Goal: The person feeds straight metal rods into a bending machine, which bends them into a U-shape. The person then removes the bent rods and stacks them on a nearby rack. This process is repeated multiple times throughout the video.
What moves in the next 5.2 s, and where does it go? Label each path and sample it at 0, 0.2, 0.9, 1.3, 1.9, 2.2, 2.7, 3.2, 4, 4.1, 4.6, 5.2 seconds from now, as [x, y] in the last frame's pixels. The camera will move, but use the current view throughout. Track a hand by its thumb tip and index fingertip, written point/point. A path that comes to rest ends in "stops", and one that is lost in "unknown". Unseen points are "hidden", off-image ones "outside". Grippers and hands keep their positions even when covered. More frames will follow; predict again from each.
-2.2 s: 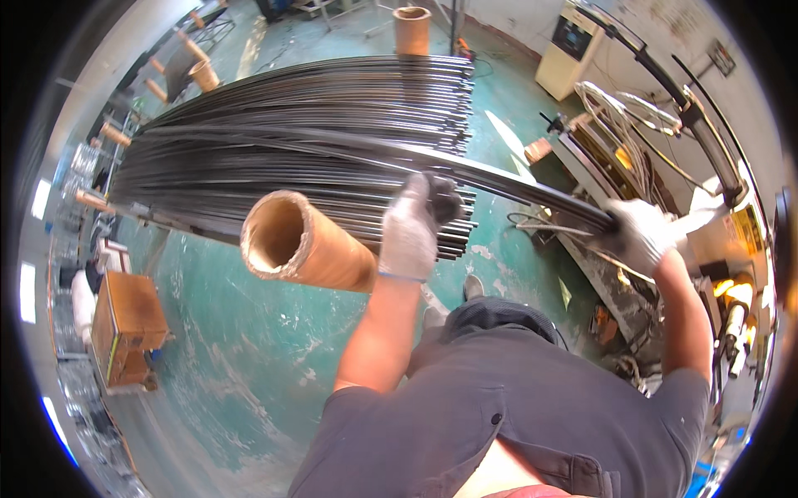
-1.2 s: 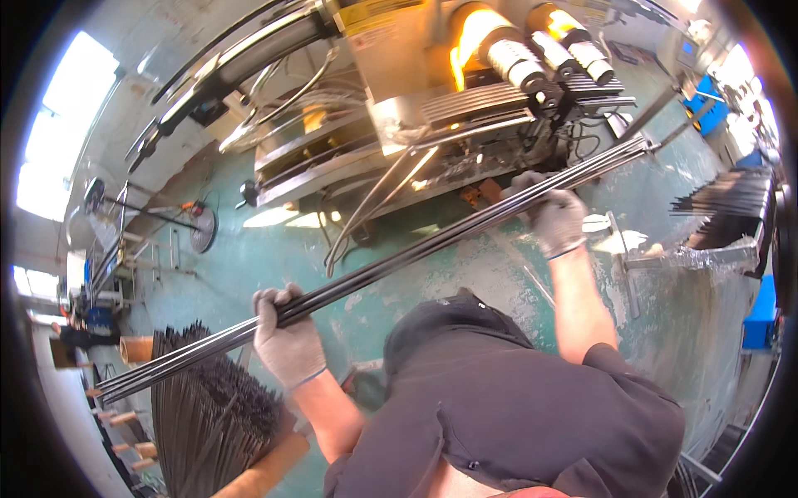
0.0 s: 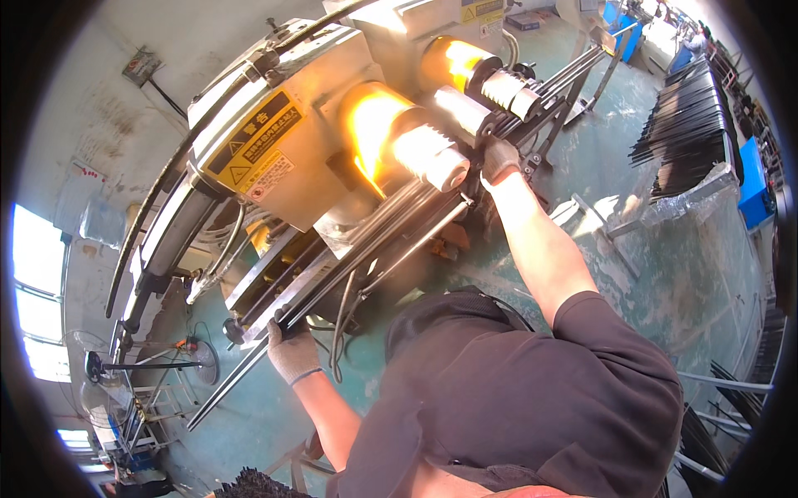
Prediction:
bundle of dark metal rods: [418, 207] [412, 209] [406, 212] [417, 207] [407, 205] [361, 246] [351, 254] [349, 249] [446, 216] stops
left hand: [265, 324]/[275, 316] [265, 324]/[274, 313] [258, 323]/[264, 310] [281, 306]/[289, 293] [266, 341]/[273, 318] [214, 398]/[216, 383] [211, 399]/[204, 395] [211, 404]/[213, 392] [348, 365]/[341, 354] [372, 345]/[363, 338] [357, 320]/[360, 315] [348, 339]/[352, 336]
right hand: [483, 134]/[477, 134] [476, 159]/[479, 149] [482, 148]/[478, 145] [498, 156]/[490, 150] [515, 202]/[515, 204] [517, 251]/[514, 261] [516, 259]/[516, 269] [499, 274]/[503, 269] [496, 244]/[502, 243] [498, 228]/[504, 229] [510, 255]/[514, 257] [503, 222]/[507, 220]

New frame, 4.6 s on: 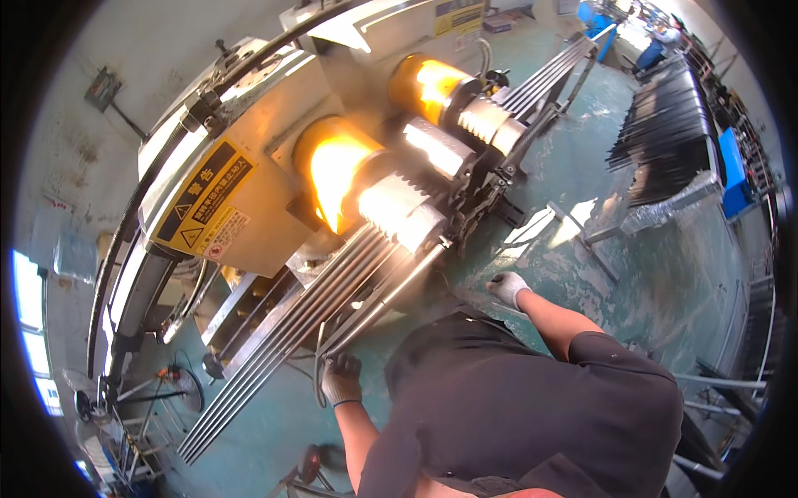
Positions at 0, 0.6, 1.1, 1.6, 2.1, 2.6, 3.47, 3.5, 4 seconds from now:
bundle of dark metal rods: [418, 205] [418, 205] [435, 194] [437, 203] [428, 202] [426, 197] [442, 195] [442, 194] [438, 213]
left hand: [335, 361]/[338, 355] [328, 383]/[332, 379] [213, 402]/[214, 368] [102, 287]/[97, 269] [320, 29]/[283, 21] [328, 32]/[294, 29] outside outside outside/[218, 10]
right hand: [487, 284]/[492, 283] [479, 256]/[484, 251] [481, 182]/[471, 175] [435, 168]/[430, 160] [430, 142]/[415, 143] [430, 144]/[417, 143] [434, 139]/[419, 140] [435, 139]/[419, 141] [419, 150]/[408, 152]

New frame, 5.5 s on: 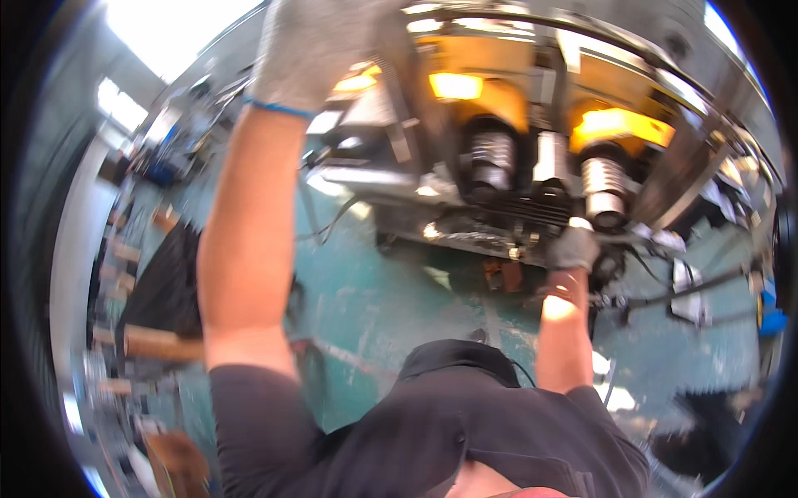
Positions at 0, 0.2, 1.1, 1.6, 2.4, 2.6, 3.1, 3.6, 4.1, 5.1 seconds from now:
bundle of dark metal rods: [542, 218] [526, 263] outside hidden hidden hidden hidden hidden hidden hidden
single U-shaped metal rod: hidden hidden hidden hidden hidden hidden outside [196, 458] [188, 438] [162, 437]
left hand: outside [299, 107]/[305, 91] outside unknown
right hand: [555, 226]/[568, 215] [589, 226]/[585, 216] [293, 346]/[284, 328] unknown

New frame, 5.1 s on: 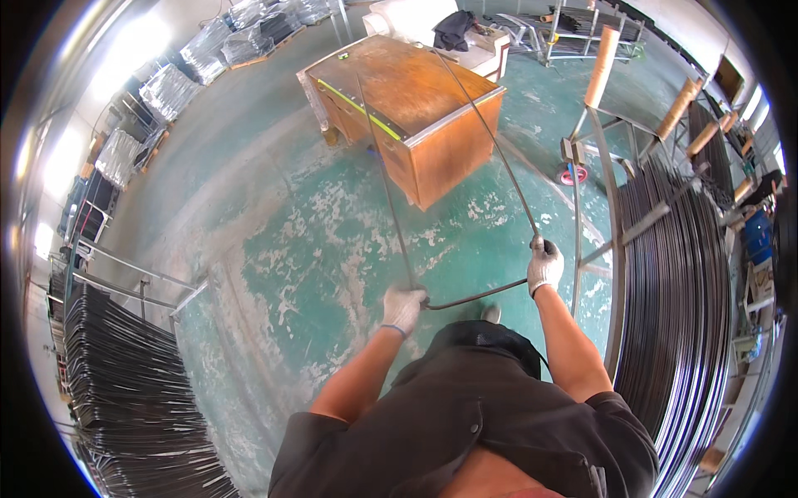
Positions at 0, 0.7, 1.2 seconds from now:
single U-shaped metal rod: [478, 296] [454, 147] [437, 130]
left hand: [423, 295]/[421, 285] [410, 154]/[402, 153] [409, 134]/[405, 131]
right hand: [537, 236]/[534, 246] [479, 108]/[481, 116] [455, 110]/[457, 108]

